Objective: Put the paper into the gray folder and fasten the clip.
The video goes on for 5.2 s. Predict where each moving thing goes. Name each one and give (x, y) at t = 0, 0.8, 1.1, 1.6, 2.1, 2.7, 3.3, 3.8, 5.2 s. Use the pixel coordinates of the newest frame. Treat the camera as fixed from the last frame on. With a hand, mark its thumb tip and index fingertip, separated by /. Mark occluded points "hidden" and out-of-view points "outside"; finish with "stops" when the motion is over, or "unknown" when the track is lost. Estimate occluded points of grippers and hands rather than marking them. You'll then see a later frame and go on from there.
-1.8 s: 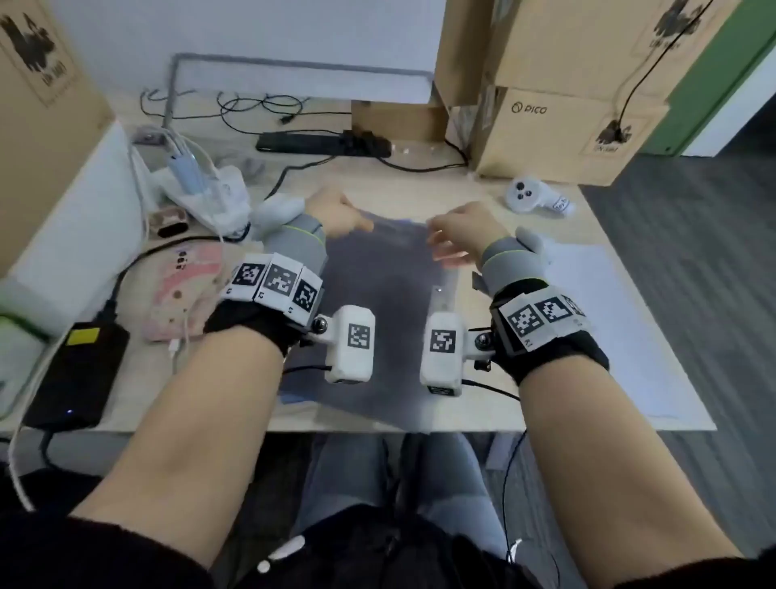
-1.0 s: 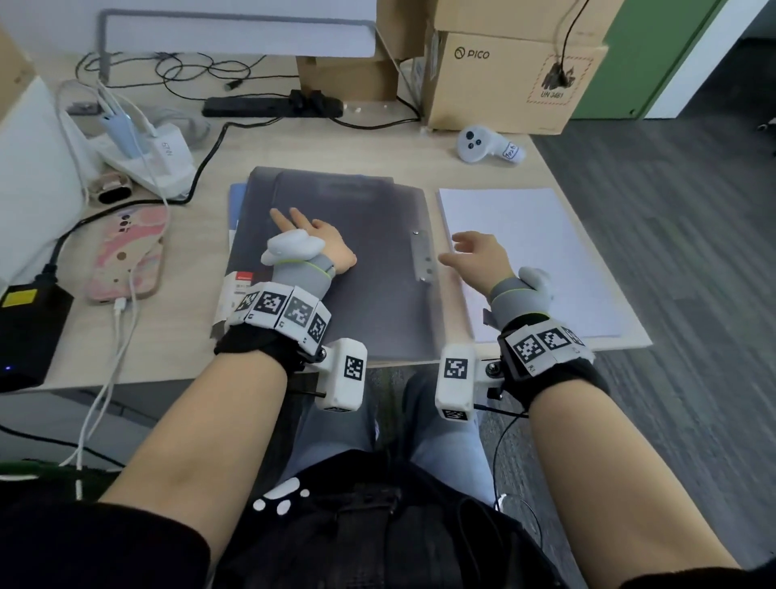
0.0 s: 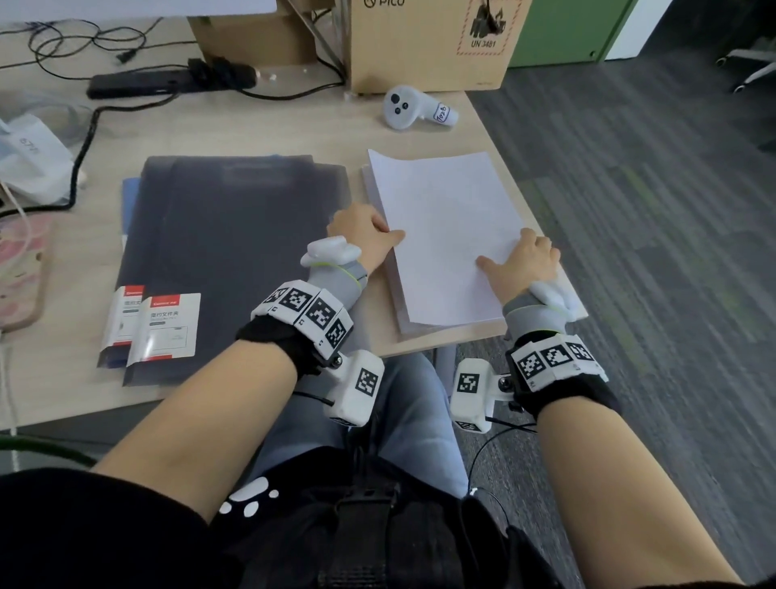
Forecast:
gray folder with metal clips: (242, 261) (242, 261) (242, 261) (242, 261) (245, 266) (285, 280) (176, 236) (75, 221) (304, 246)
stack of white paper: (451, 237) (476, 131) (419, 209) (454, 198) (498, 226) (442, 209) (306, 247) (273, 255) (203, 245)
left hand: (400, 234)/(392, 243) (382, 175)/(387, 148) (375, 187)/(375, 177) (327, 256)/(346, 236) (371, 287)/(335, 257) (343, 162)/(336, 148) (167, 94)/(171, 80) outside (59, 328)/(42, 305)
right hand: (483, 257)/(524, 236) (496, 193)/(515, 188) (510, 212)/(505, 202) (491, 229)/(485, 248) (529, 267)/(519, 265) (456, 242)/(462, 261) (356, 235)/(364, 234) (336, 240)/(344, 237) (295, 236)/(293, 232)

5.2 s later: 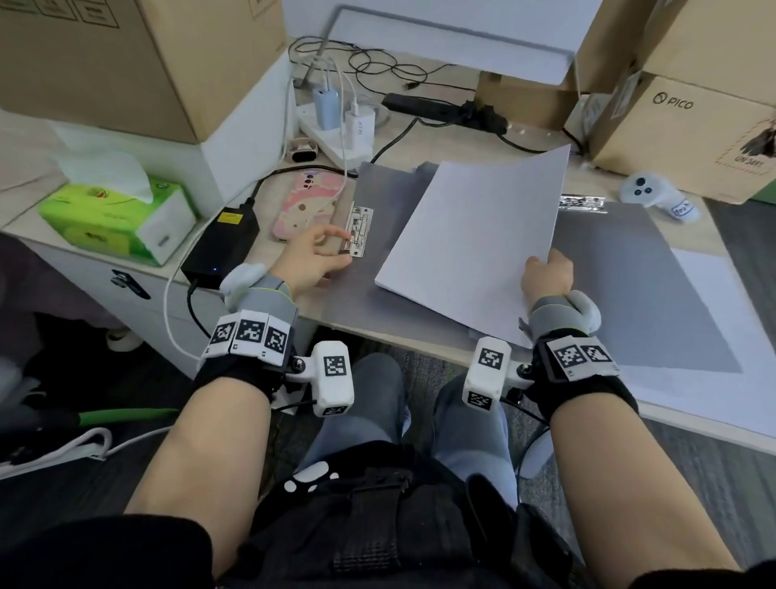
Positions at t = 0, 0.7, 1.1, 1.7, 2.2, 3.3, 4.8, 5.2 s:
gray folder with metal clips: (564, 273) (535, 246) (537, 240) (538, 239) (536, 241) (522, 243) (521, 251) (521, 253)
stack of white paper: (475, 240) (440, 244) (438, 244) (440, 240) (439, 243) (428, 250) stops
left hand: (350, 258)/(352, 237) (356, 253)/(358, 255) (357, 209)/(368, 244) (365, 192)/(341, 223) (353, 211)/(358, 199) (345, 205)/(355, 209) (364, 240)/(364, 246) (349, 252)/(360, 251)
right hand: (538, 262)/(529, 258) (501, 262)/(492, 261) (502, 260)/(492, 260) (501, 261)/(497, 263) (497, 263)/(487, 259) (489, 267)/(483, 269) stops

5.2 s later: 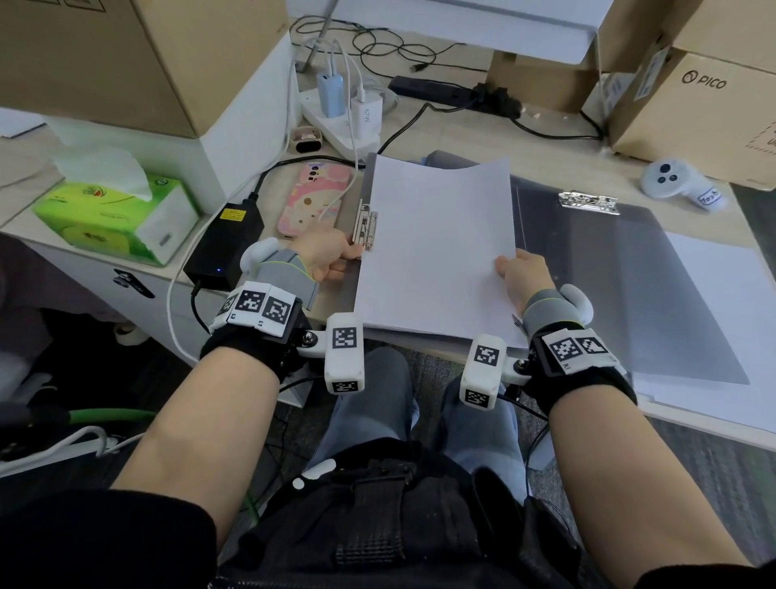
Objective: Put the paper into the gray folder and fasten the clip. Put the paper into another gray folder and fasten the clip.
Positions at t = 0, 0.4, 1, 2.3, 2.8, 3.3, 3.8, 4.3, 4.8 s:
gray folder with metal clips: (540, 249) (539, 244) (546, 244) (615, 278) (596, 262) (542, 242) (541, 246) (557, 246) (545, 240)
gray folder with metal clips: (446, 162) (446, 162) (446, 162) (446, 162) (446, 162) (446, 162) (450, 208) (476, 206) (422, 173)
stack of white paper: (436, 249) (437, 249) (452, 219) hidden hidden hidden hidden hidden hidden
left hand: (358, 249)/(370, 248) (361, 244)/(371, 244) (408, 207)/(410, 170) (570, 278)/(529, 244) (529, 253)/(516, 249) (458, 215)/(457, 221) (444, 258)/(408, 247) (465, 244)/(458, 247) (398, 194)/(396, 165)
right hand: (503, 269)/(495, 267) (502, 261)/(501, 256) (481, 257)/(492, 238) (673, 334)/(667, 323) (639, 306)/(652, 332) (594, 294)/(601, 287) (596, 297)/(600, 283) (614, 299)/(615, 289) (600, 292)/(599, 281)

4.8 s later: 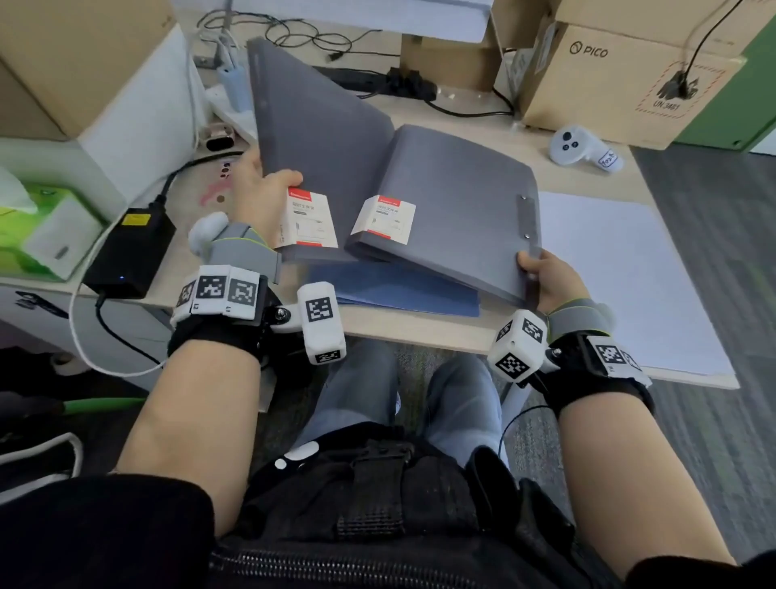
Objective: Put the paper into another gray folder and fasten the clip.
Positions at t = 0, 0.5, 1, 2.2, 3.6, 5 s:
gray folder with metal clips: (455, 213) (419, 213) (431, 304) stops
gray folder with metal clips: (321, 158) (245, 146) (187, 138) (434, 224) (440, 217) (440, 217)
stack of white paper: (624, 279) (624, 279) (624, 279) (624, 279) (594, 275) (622, 234)
left hand: (299, 181)/(293, 152) (215, 169)/(206, 137) (136, 159)/(123, 117) (390, 235)/(371, 239) (533, 263)/(549, 256) (560, 232)/(565, 221)
right hand: (511, 257)/(510, 246) (470, 252)/(492, 253) (365, 214)/(376, 204) (500, 254)/(515, 249) (645, 313)/(690, 308) (683, 296)/(689, 269)

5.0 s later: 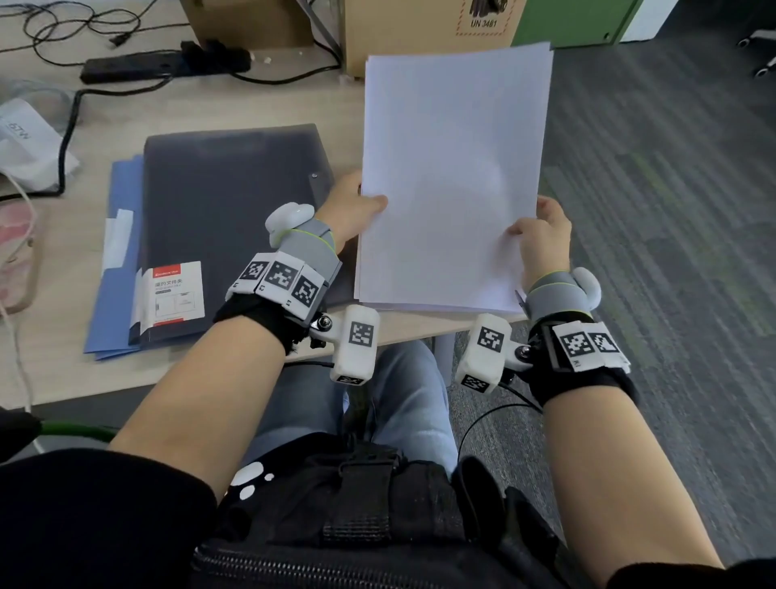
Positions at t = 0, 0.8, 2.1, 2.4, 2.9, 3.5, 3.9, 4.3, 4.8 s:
gray folder with metal clips: (236, 225) (236, 225) (236, 225) (236, 225) (234, 231) (204, 229) (196, 249) (13, 267) outside
stack of white paper: (451, 182) (461, 160) (469, 143) (444, 209) (445, 231) (457, 232) stops
left hand: (381, 201)/(389, 184) (377, 189)/(385, 155) (351, 135)/(370, 147) (350, 232)/(319, 192) (357, 236)/(320, 202) (318, 170)/(321, 149) (213, 105)/(221, 89) outside outside
right hand: (514, 234)/(516, 204) (528, 220)/(528, 187) (516, 176)/(530, 192) (494, 214)/(502, 218) (483, 243)/(513, 238) (425, 228)/(446, 202) (231, 167)/(226, 165) (53, 79)/(53, 50) outside

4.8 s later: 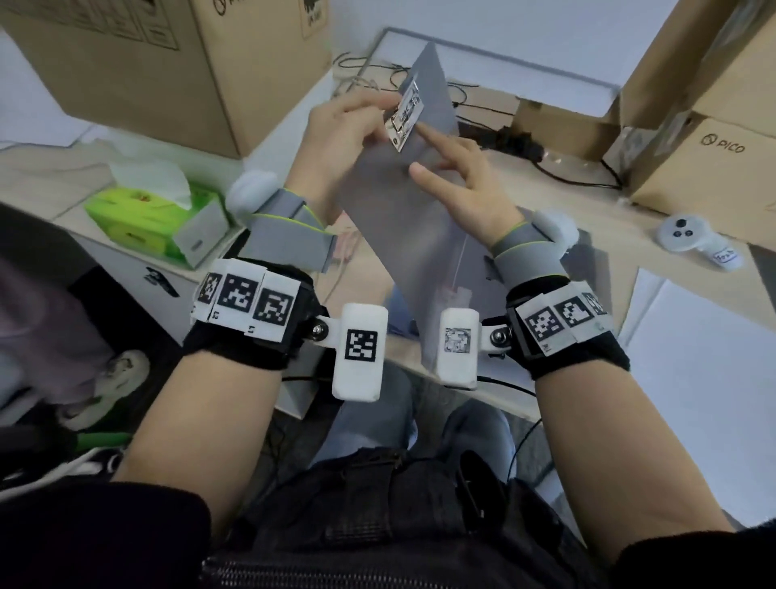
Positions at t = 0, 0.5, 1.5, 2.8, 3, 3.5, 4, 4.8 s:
gray folder with metal clips: (443, 249) (459, 285) (460, 288) (484, 306) stops
stack of white paper: (709, 376) (709, 376) (709, 376) (709, 376) (709, 376) (690, 384) (726, 336) (559, 215)
left hand: (385, 137)/(404, 111) (346, 217)/(355, 199) (339, 218)/(335, 267) (514, 264)/(533, 263) (587, 313)/(598, 312) (642, 360)/(625, 346) (661, 332)/(678, 322) (483, 249)/(489, 231)
right hand: (410, 167)/(414, 132) (360, 218)/(370, 184) (352, 277)/(351, 252) (552, 295)/(552, 280) (661, 340)/(654, 325) (760, 452)/outside outside (597, 285)/(605, 278)

